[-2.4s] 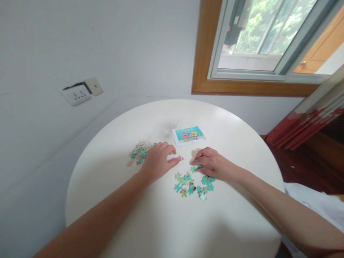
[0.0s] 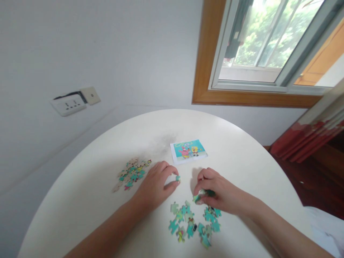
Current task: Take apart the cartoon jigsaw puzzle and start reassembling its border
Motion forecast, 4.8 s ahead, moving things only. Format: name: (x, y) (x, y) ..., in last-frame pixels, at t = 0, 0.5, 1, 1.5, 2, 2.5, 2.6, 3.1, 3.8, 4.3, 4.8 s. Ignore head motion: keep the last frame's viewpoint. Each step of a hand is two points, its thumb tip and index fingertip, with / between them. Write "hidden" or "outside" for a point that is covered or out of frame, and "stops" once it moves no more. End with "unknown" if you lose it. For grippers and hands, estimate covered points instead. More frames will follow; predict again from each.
light green edge puzzle piece: (197, 198) (193, 184) (181, 178) (180, 181) (182, 177) stops
pale green puzzle piece: hidden hidden hidden hidden (180, 216) (180, 216) (180, 216) (180, 216) (182, 222) (189, 174) (189, 172)
right hand: (199, 203)/(195, 198) (193, 185)/(194, 185) (185, 175)/(183, 178) (185, 176)/(185, 179) (205, 172)/(204, 175) (206, 183)/(202, 183) (207, 182)/(201, 183) (184, 230)/(182, 215) (187, 223)/(180, 223) (192, 172)/(188, 173) (192, 169)/(190, 170)

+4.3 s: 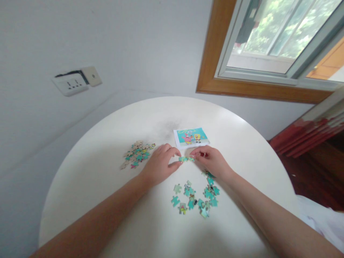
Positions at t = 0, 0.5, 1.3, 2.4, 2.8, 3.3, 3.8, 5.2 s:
pale green puzzle piece: (191, 158) (191, 156) (193, 154) (212, 153) (212, 154) (212, 154) (212, 154) hidden
turquoise puzzle piece: hidden hidden hidden (208, 193) (208, 193) (208, 193) hidden (192, 155)
right hand: (194, 156)/(190, 157) (194, 154)/(191, 155) (197, 152)/(196, 154) (218, 152)/(214, 152) (221, 180)/(215, 181) (219, 202)/(218, 200) (218, 202)/(216, 209) (194, 153)/(194, 153)

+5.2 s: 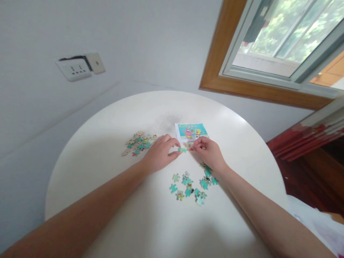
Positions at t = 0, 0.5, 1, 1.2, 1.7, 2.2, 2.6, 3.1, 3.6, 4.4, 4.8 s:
turquoise puzzle piece: (191, 148) (191, 147) (188, 147) (188, 149) (189, 149) (189, 147) (191, 144) (192, 147) (192, 146) (218, 143) (219, 145)
right hand: (193, 146)/(194, 146) (194, 144)/(195, 147) (193, 145)/(194, 149) (193, 147)/(194, 151) (193, 148)/(194, 152) (190, 148)/(192, 151) (193, 144)/(193, 146) (195, 144)/(191, 145) (198, 146)/(191, 144) (220, 145)/(219, 144) (219, 146)/(214, 145)

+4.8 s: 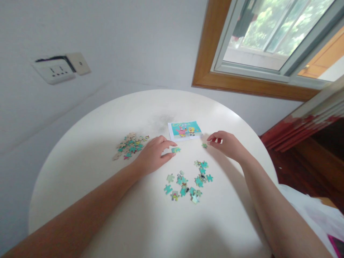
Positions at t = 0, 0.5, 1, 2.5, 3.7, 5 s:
green and teal puzzle piece: (204, 164) (205, 165) (207, 159) (193, 149) (182, 148) (181, 149)
right hand: (213, 143)/(208, 142) (210, 167)/(206, 168) (213, 158)/(208, 158) (197, 151)/(190, 147) (188, 146)/(184, 146) (185, 150)/(181, 147)

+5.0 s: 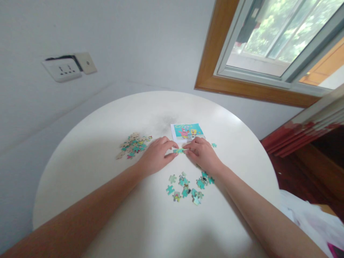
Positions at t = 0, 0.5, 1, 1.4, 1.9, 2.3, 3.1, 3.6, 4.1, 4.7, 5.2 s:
green and teal puzzle piece: (184, 150) (184, 150) (209, 147) (211, 150) (211, 150) hidden hidden hidden hidden hidden hidden
mint green edge puzzle piece: hidden hidden hidden hidden hidden hidden (208, 162) (197, 157) (189, 152) (186, 150) (184, 149)
bright teal puzzle piece: hidden hidden (201, 183) (201, 183) (201, 183) (203, 162) hidden hidden hidden hidden hidden
right hand: (187, 151)/(183, 149) (186, 153)/(185, 150) (211, 147)/(210, 147) (215, 147)/(212, 146) (208, 184)/(202, 184) (210, 164)/(207, 167) (213, 164)/(207, 165) (204, 158)/(198, 159) (195, 151)/(187, 148) (189, 153)/(187, 150) (188, 151)/(184, 147)

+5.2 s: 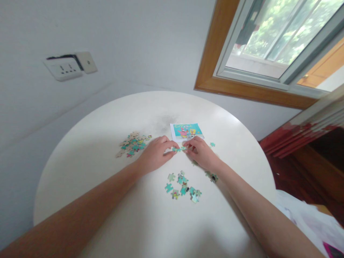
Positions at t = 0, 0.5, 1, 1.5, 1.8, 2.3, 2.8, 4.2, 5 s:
pale green puzzle piece: (206, 146) (206, 146) (206, 146) (206, 146) (206, 146) (206, 146) (206, 146) (205, 147) (188, 147)
right hand: (186, 151)/(183, 147) (186, 151)/(185, 149) (190, 151)/(186, 148) (186, 150)/(184, 147) (185, 151)/(184, 146) (187, 150)/(183, 148) (206, 136)/(202, 136) (209, 148)/(205, 147) (193, 149)/(190, 147)

